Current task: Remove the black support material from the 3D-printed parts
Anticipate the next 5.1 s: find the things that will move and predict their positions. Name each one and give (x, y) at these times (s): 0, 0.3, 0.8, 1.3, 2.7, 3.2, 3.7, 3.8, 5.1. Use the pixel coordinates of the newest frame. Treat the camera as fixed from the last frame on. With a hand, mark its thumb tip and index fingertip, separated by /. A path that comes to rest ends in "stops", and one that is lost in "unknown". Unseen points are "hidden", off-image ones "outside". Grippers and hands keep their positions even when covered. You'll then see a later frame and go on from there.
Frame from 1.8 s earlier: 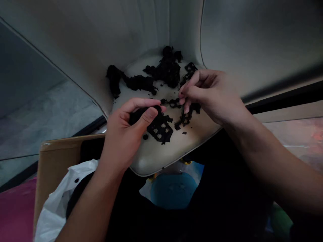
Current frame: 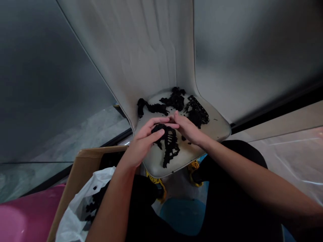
black perforated sheet: (168, 141) (176, 132) (184, 129) (184, 131) (192, 124) (192, 120) (184, 127) (184, 128) (182, 125)
left hand: (168, 129)/(171, 121) (173, 122)/(167, 113) (179, 124)/(174, 111) (183, 127)/(175, 116) (190, 115)/(168, 124) (185, 121)/(183, 118) (183, 128)/(176, 128) (184, 129)/(178, 130) (174, 119)/(171, 121)
right hand: (171, 114)/(162, 126) (171, 124)/(173, 126) (180, 123)/(176, 121) (178, 126)/(180, 122) (187, 115)/(190, 121) (182, 121)/(186, 121) (174, 135)/(182, 131) (176, 138)/(184, 133) (173, 128)/(180, 121)

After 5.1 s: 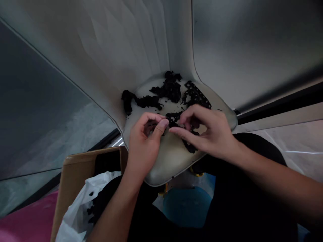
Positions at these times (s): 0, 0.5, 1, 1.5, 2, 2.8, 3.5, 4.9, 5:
black perforated sheet: (182, 128) (181, 126) (184, 127) (179, 129) (176, 131) (174, 137) (168, 132) (163, 131) (164, 132)
left hand: (169, 120)/(165, 124) (172, 121)/(165, 125) (182, 123)/(171, 123) (170, 124)/(170, 125) (172, 125)/(172, 127) (171, 132)/(167, 134) (170, 136)/(168, 123) (159, 126)/(160, 127) (159, 127)/(160, 128)
right hand: (169, 133)/(179, 122) (165, 131)/(175, 127) (172, 128)/(172, 125) (167, 131)/(177, 129) (171, 133)/(177, 137) (170, 139)/(177, 144) (169, 130)/(177, 139) (167, 132)/(164, 132) (166, 132)/(164, 133)

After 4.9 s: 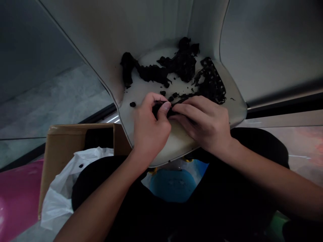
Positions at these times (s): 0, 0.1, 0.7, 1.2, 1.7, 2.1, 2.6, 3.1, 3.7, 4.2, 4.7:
black perforated sheet: (171, 112) (171, 112) (169, 116) (184, 117) (187, 115) (188, 120) (200, 139) (209, 137) (203, 125) (196, 130) (216, 123)
left hand: (167, 105)/(168, 106) (166, 106)/(168, 106) (161, 103)/(164, 103) (146, 78)/(141, 84) (188, 109)/(177, 107) (189, 122)/(178, 113) (208, 121)/(191, 121) (188, 104)/(181, 99) (183, 112)/(189, 108) (186, 121)/(184, 126) (183, 129)/(174, 138)
right hand: (175, 112)/(171, 113) (175, 112)/(170, 114) (171, 116)/(166, 124) (180, 111)/(192, 105) (176, 113)/(181, 103) (176, 121)/(185, 125) (186, 129)/(197, 134) (208, 102)/(203, 111) (183, 115)/(190, 121) (187, 132)/(187, 132) (207, 95)/(206, 112)

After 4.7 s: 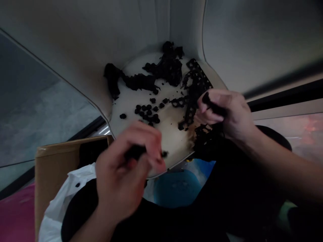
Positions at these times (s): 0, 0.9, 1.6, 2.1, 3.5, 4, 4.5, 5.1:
black perforated sheet: (209, 128) (190, 133) (208, 133) (212, 114) (194, 140) (207, 130) stops
small ragged black piece: hidden hidden hidden hidden (137, 121) (141, 115) (145, 115) (161, 109)
left hand: (174, 149)/(166, 160) (168, 126)/(176, 131) (196, 130)/(187, 140) (180, 111)/(185, 113) (146, 119)/(144, 113) (147, 119)/(145, 106) (152, 118)/(145, 96) (160, 107)/(155, 107)
right hand: (197, 105)/(198, 121) (175, 138)/(177, 134) (192, 139)/(193, 142) (211, 90)/(207, 101) (157, 90)/(160, 103) (182, 89)/(182, 72) (195, 70)/(199, 46) (159, 121)/(164, 107)

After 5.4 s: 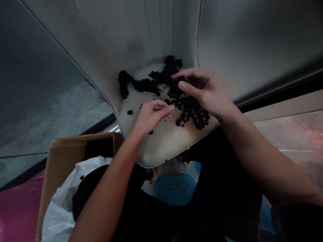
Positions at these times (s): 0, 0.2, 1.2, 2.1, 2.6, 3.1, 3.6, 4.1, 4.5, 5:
small ragged black piece: (179, 84) (184, 79) (177, 94) (165, 96) (170, 100) (170, 104) (169, 100) (166, 102) (169, 106) (170, 103)
left hand: (178, 107)/(170, 110) (179, 110)/(179, 103) (167, 92)/(172, 97) (170, 96)/(160, 99) (173, 99)/(167, 103) (173, 100)/(172, 107) (171, 102)/(164, 105) (164, 104)/(164, 102) (165, 109)/(168, 108) (170, 96)/(166, 101)
right hand: (175, 83)/(174, 80) (179, 83)/(183, 74) (179, 93)/(178, 95) (159, 108)/(167, 96) (160, 109)/(173, 103) (170, 105)/(171, 104) (166, 103)/(175, 102) (166, 111)/(169, 113) (163, 115)/(173, 113) (175, 99)/(175, 102)

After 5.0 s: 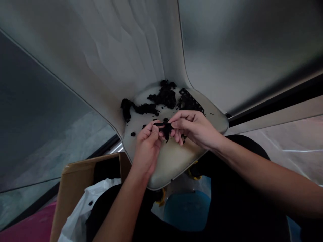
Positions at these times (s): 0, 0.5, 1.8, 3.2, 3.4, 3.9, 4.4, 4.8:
small ragged black piece: (166, 128) (163, 127) (161, 129) (147, 122) (151, 122) (154, 125) (159, 125) (157, 126)
left hand: (165, 123)/(163, 126) (156, 120)/(155, 121) (160, 130)/(168, 130) (150, 128)/(148, 121) (158, 128)/(152, 123) (160, 131)/(153, 127) (158, 129)/(147, 130) (160, 126)/(146, 133)
right hand: (169, 126)/(170, 127) (174, 131)/(177, 123) (168, 133)/(178, 122) (158, 119)/(158, 123) (148, 131)/(155, 124) (150, 136)/(163, 130) (149, 139)/(162, 133) (154, 136)/(157, 131)

